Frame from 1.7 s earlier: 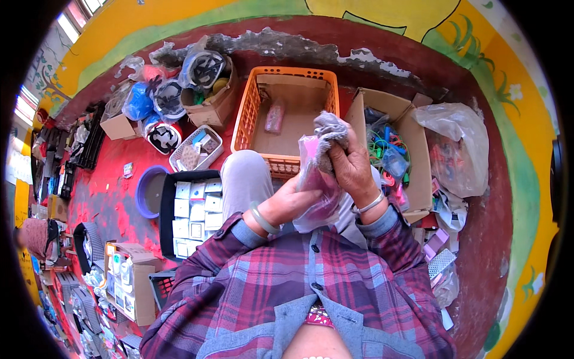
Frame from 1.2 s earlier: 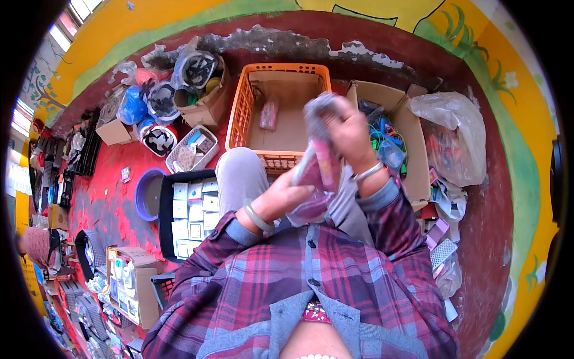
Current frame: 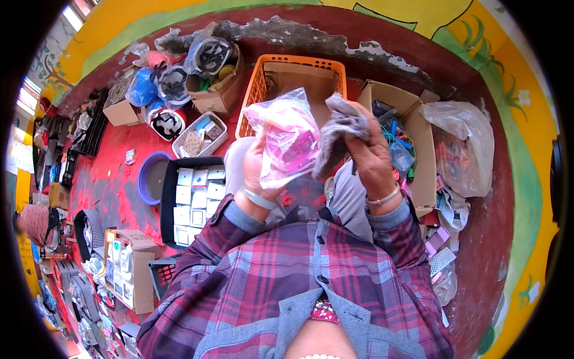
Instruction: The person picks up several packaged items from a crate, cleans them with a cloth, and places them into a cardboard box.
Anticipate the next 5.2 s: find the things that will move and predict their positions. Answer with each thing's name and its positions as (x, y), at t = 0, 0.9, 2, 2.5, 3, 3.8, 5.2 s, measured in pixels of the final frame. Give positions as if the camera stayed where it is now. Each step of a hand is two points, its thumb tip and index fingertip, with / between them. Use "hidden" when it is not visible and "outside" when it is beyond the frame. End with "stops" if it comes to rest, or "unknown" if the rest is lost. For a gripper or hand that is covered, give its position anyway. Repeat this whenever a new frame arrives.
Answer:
clear bag with pink jump rope: (287, 139) (285, 140) (306, 170) (306, 173) (319, 146) (293, 156) (317, 169)
grey cleaning cloth: (339, 131) (385, 127) (381, 130) (348, 139) (369, 135) (403, 138) (354, 153)
left hand: (263, 124)/(292, 116) (258, 134)/(281, 120) (292, 168)/(310, 149) (291, 145)/(311, 146) (290, 144)/(309, 135) (262, 133)/(284, 130) (295, 146)/(314, 146)
right hand: (345, 135)/(345, 104) (410, 124)/(394, 102) (392, 121)/(376, 100) (344, 130)/(343, 118) (372, 125)/(368, 119) (425, 126)/(404, 109) (354, 135)/(349, 132)

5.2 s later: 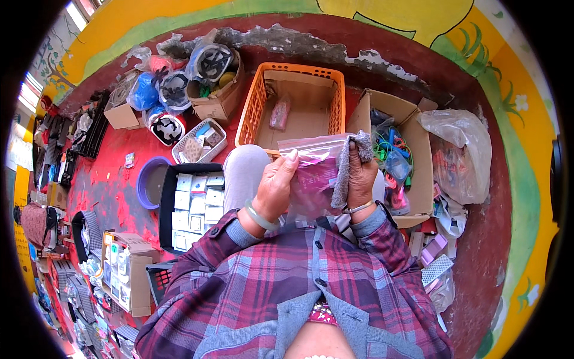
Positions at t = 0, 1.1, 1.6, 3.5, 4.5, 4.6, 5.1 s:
clear bag with pink jump rope: (314, 178) (292, 208) (304, 208) (279, 161) (281, 155) (286, 156) (293, 160)
grey cleaning cloth: (350, 162) (315, 178) (333, 164) (377, 149) (330, 164) (316, 152) (354, 149)
left hand: (292, 155)/(311, 154) (318, 175)/(323, 171) (327, 179)/(331, 176) (242, 130)/(258, 130) (247, 131)/(259, 125) (259, 134)/(270, 129) (255, 134)/(271, 129)
right hand: (351, 144)/(346, 141) (305, 164)/(315, 152) (324, 152)/(339, 154) (393, 123)/(381, 125) (334, 161)/(326, 152) (325, 157)/(320, 148) (361, 142)/(356, 132)

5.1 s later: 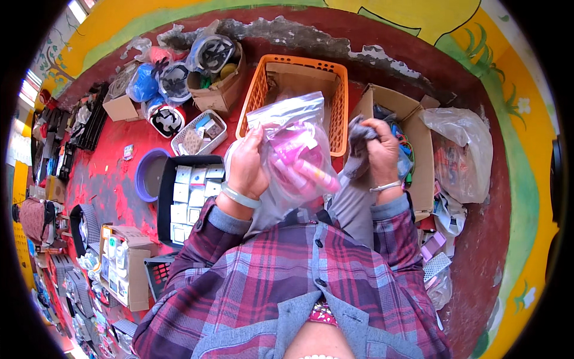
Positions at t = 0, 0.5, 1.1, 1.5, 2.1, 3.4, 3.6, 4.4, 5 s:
clear bag with pink jump rope: (296, 153) (283, 151) (280, 147) (275, 138) (273, 123) (277, 134) (292, 145) (298, 159) (297, 163)
grey cleaning cloth: (358, 144) (305, 153) (312, 139) (339, 143) (277, 155) (336, 134) (336, 145) (331, 144) (360, 146)
left hand: (258, 126)/(275, 122) (254, 126)/(274, 121) (242, 122)/(263, 113) (238, 121)/(257, 112) (241, 118)/(262, 107) (233, 120)/(255, 105) (253, 125)/(279, 117) (266, 129)/(286, 122) (263, 129)/(283, 121)
right hand: (364, 137)/(360, 126) (317, 162)/(305, 152) (324, 148)/(309, 139) (351, 147)/(340, 140) (291, 174)/(277, 160) (378, 126)/(331, 116) (350, 138)/(329, 116) (325, 146)/(326, 127) (379, 124)/(345, 111)

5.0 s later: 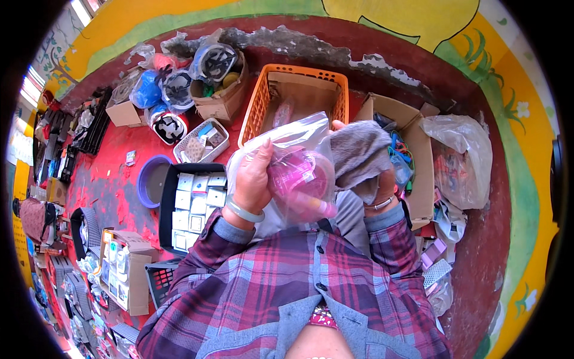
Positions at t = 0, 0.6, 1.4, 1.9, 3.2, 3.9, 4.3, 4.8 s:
clear bag with pink jump rope: (300, 172) (312, 179) (306, 176) (313, 182) (321, 146) (303, 193) (303, 181) (295, 174)
grey cleaning cloth: (361, 156) (343, 150) (356, 149) (336, 157) (339, 163) (313, 145) (330, 158) (314, 142)
left hand: (267, 139)/(286, 132) (297, 156)/(313, 150) (282, 148)/(303, 151) (306, 162)/(311, 154) (316, 171)/(321, 140) (300, 157)/(311, 143) (285, 157)/(300, 139) (270, 147)/(287, 124)
right hand: (380, 134)/(347, 122) (339, 149)/(346, 127) (383, 143)/(354, 125) (335, 161)/(332, 151) (349, 145)/(349, 132) (318, 157)/(313, 133) (338, 158)/(327, 143) (333, 154)/(315, 141)

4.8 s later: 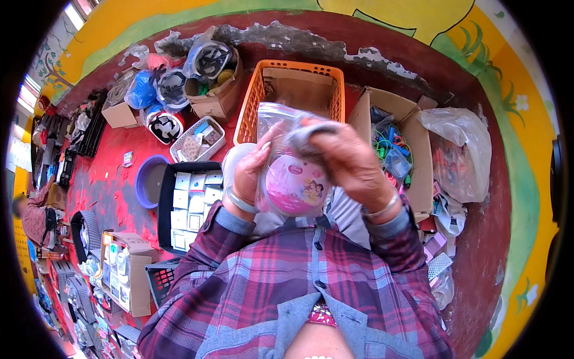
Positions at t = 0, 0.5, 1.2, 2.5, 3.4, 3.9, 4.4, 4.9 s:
clear bag with pink jump rope: (291, 171) (300, 167) (306, 148) (263, 139) (294, 137) (283, 114) stops
grey cleaning cloth: (309, 138) (330, 128) (285, 185) (298, 193) (307, 187) (310, 183) (430, 185) hidden
left hand: (264, 145)/(282, 121) (272, 140)/(287, 125) (276, 143)/(300, 134) (233, 131)/(257, 119) (287, 118)/(289, 119) (272, 104)/(270, 108) (284, 89)/(292, 91) (285, 108)/(291, 111)
right hand: (328, 150)/(309, 137) (340, 140)/(341, 111) (302, 193)/(287, 191) (315, 198)/(298, 194) (315, 192)/(304, 184) (316, 183)/(307, 177) (443, 171)/(440, 169) (392, 176)/(404, 170)

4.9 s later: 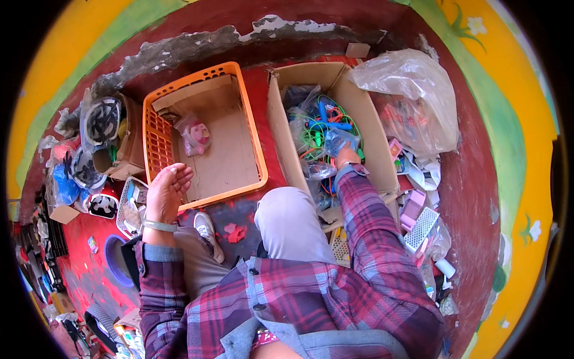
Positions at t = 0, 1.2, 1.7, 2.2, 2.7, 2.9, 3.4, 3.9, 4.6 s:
grey cleaning cloth: hidden (305, 242) (249, 280) (258, 271) (259, 276) (262, 269) (252, 276) (251, 221) (189, 275)
clear bag with blue jump rope: (340, 142) (261, 203) (201, 253) (214, 249) (219, 249) (218, 249) (219, 254) (205, 244) (218, 274)
left hand: (172, 168)/(182, 165) (215, 246)/(188, 207) (193, 275)/(176, 239) (202, 282)/(178, 237) (216, 269)/(181, 241) (199, 265)/(189, 235) (187, 252)/(198, 231) (173, 241)/(191, 227) (182, 256)/(200, 240)
right hand: (340, 155)/(352, 142) (287, 214)/(270, 187) (220, 263)/(223, 261) (236, 252)/(228, 245) (239, 253)/(228, 246) (239, 247)/(234, 245) (232, 261)/(232, 258) (274, 192)/(235, 172) (186, 265)/(163, 254)

